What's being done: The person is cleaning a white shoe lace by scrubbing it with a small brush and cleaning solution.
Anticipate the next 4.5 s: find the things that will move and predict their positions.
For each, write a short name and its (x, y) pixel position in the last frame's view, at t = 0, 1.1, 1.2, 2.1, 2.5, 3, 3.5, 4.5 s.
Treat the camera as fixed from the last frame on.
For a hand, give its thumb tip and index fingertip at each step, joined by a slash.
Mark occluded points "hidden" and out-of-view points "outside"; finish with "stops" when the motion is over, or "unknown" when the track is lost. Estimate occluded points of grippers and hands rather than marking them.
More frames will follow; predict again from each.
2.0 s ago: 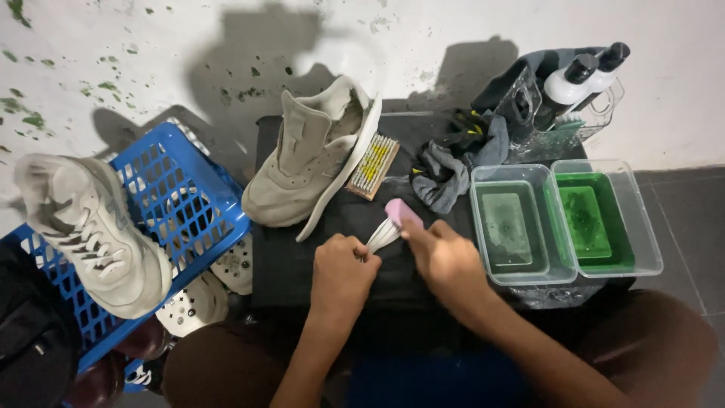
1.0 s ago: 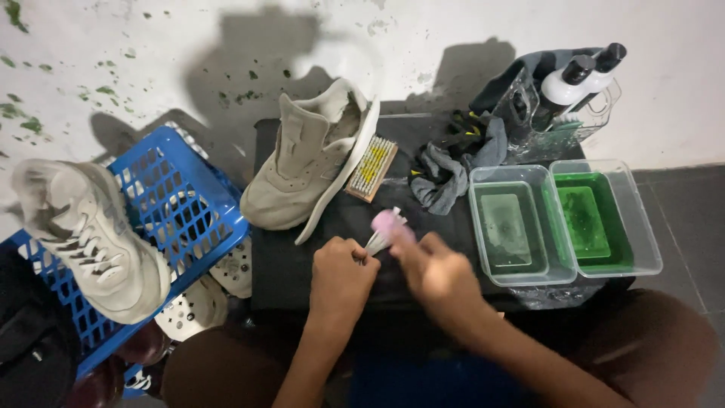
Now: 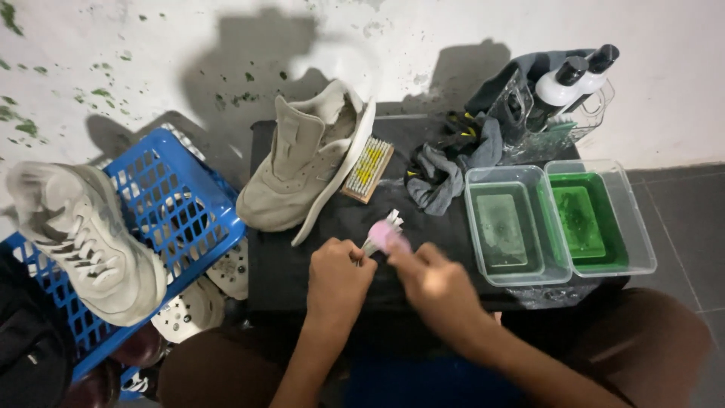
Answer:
small pink scrubbing brush: (387, 238) (399, 221) (394, 222) (401, 216) (406, 210) (401, 218) (381, 235) (374, 239)
folded white shoelace: (373, 243) (374, 239) (374, 239) (377, 238) (380, 230) (377, 229) (373, 232) (374, 236)
left hand: (358, 258)/(358, 265) (368, 261)/(366, 259) (369, 262)/(366, 264) (361, 258)/(361, 263) (372, 242)/(371, 234) (370, 246)/(368, 243) (364, 251)/(367, 250) (360, 255)/(360, 257)
right hand: (394, 269)/(385, 259) (406, 245)/(400, 223) (396, 261)/(388, 229) (403, 233)/(403, 223) (408, 231)/(408, 215) (400, 246)/(398, 236) (391, 268)/(381, 241) (388, 257)/(386, 249)

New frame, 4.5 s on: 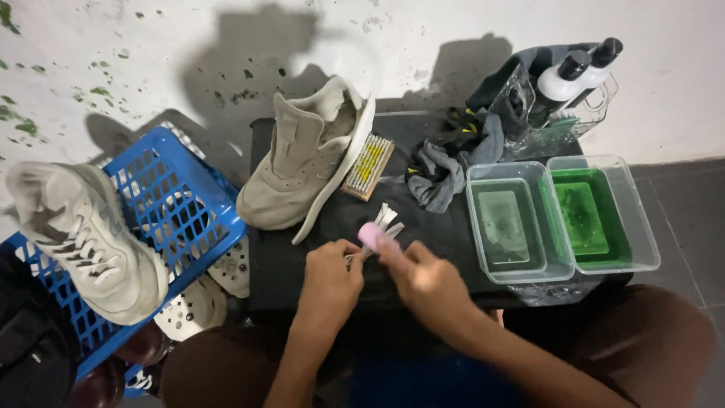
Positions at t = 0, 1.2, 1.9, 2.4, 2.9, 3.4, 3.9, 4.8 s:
small pink scrubbing brush: (375, 239) (369, 240) (387, 231) (376, 240) (395, 216) (380, 238) (382, 231) (392, 219)
right hand: (390, 257)/(387, 249) (386, 260)/(379, 255) (399, 246)/(393, 233) (384, 272)/(377, 263) (398, 249)/(395, 234) (401, 254)/(391, 247) (387, 263)/(382, 260) (390, 260)/(387, 253)

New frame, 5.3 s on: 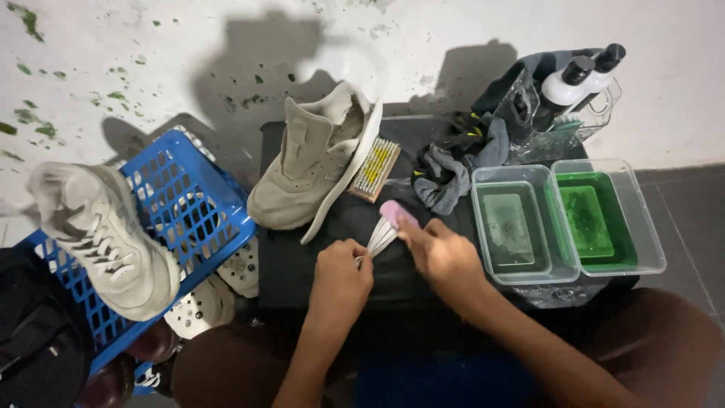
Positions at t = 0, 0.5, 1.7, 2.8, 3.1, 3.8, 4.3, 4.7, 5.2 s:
small pink scrubbing brush: (397, 216) (381, 235) (378, 241) (394, 224) (396, 224) (395, 217) (382, 235) (397, 217) (394, 229)
right hand: (405, 236)/(403, 224) (396, 254)/(392, 246) (391, 260)/(387, 256) (404, 242)/(402, 231) (406, 237)/(407, 231) (399, 244)/(409, 250) (394, 253)/(395, 256) (403, 242)/(405, 242) (405, 249)/(407, 245)

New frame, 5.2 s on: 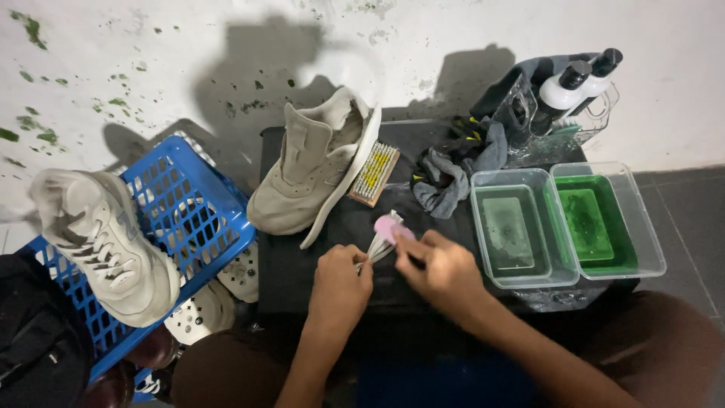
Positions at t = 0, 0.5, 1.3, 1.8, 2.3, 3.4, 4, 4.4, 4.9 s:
small pink scrubbing brush: (392, 231) (382, 240) (396, 220) (384, 241) (400, 217) (380, 235) (380, 243) (388, 235) (393, 226)
right hand: (403, 252)/(405, 247) (391, 265)/(390, 263) (404, 248)/(397, 223) (401, 251)/(405, 258) (401, 255)/(405, 253) (394, 253)/(403, 253) (392, 264)/(398, 264) (397, 250)/(398, 249) (395, 264)/(393, 259)

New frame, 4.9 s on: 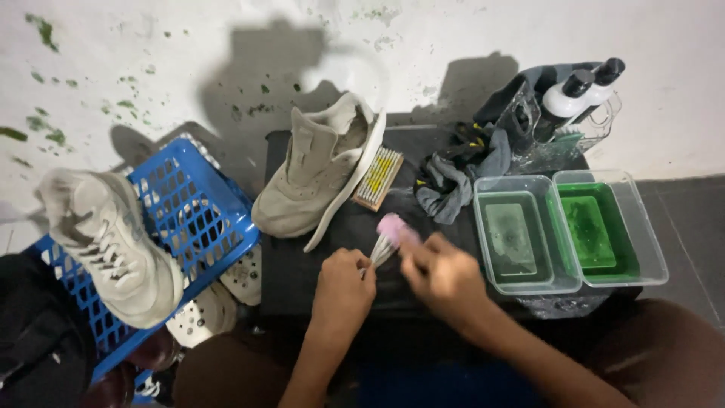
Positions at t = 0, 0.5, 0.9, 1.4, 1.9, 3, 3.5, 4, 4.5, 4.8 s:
small pink scrubbing brush: (397, 231) (396, 234) (405, 229) (391, 243) (402, 229) (388, 232) (382, 245) (398, 226) (387, 247) (382, 253)
right hand: (398, 269)/(396, 264) (407, 250)/(408, 250) (409, 255)/(403, 234) (407, 259)/(401, 236) (406, 268)/(397, 239) (402, 254)/(395, 227) (393, 276)/(381, 249) (404, 250)/(399, 229) (401, 265)/(394, 242) (396, 271)/(388, 246)

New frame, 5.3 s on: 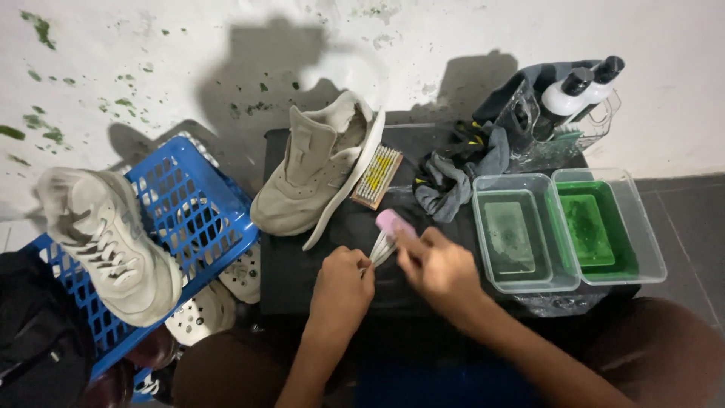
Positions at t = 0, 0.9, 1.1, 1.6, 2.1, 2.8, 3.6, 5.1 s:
small pink scrubbing brush: (394, 226) (407, 220) (390, 241) (451, 210) (449, 205) (406, 242) (403, 244) (405, 234)
folded white shoelace: (381, 248) (387, 246) (381, 252) (387, 229) (422, 243) (405, 241) (397, 244) (393, 247)
left hand: (371, 269)/(371, 274) (373, 274)/(373, 275) (372, 271)/(372, 271) (385, 249)/(377, 245) (401, 242)/(430, 219) (387, 256)/(390, 257) (385, 266)/(382, 277) (383, 271)/(375, 288)
right hand: (399, 260)/(387, 232) (410, 253)/(423, 241) (406, 261)/(411, 244) (459, 232)/(455, 212) (457, 219)/(449, 223) (411, 266)/(408, 251) (412, 260)/(410, 251) (412, 262)/(406, 233)

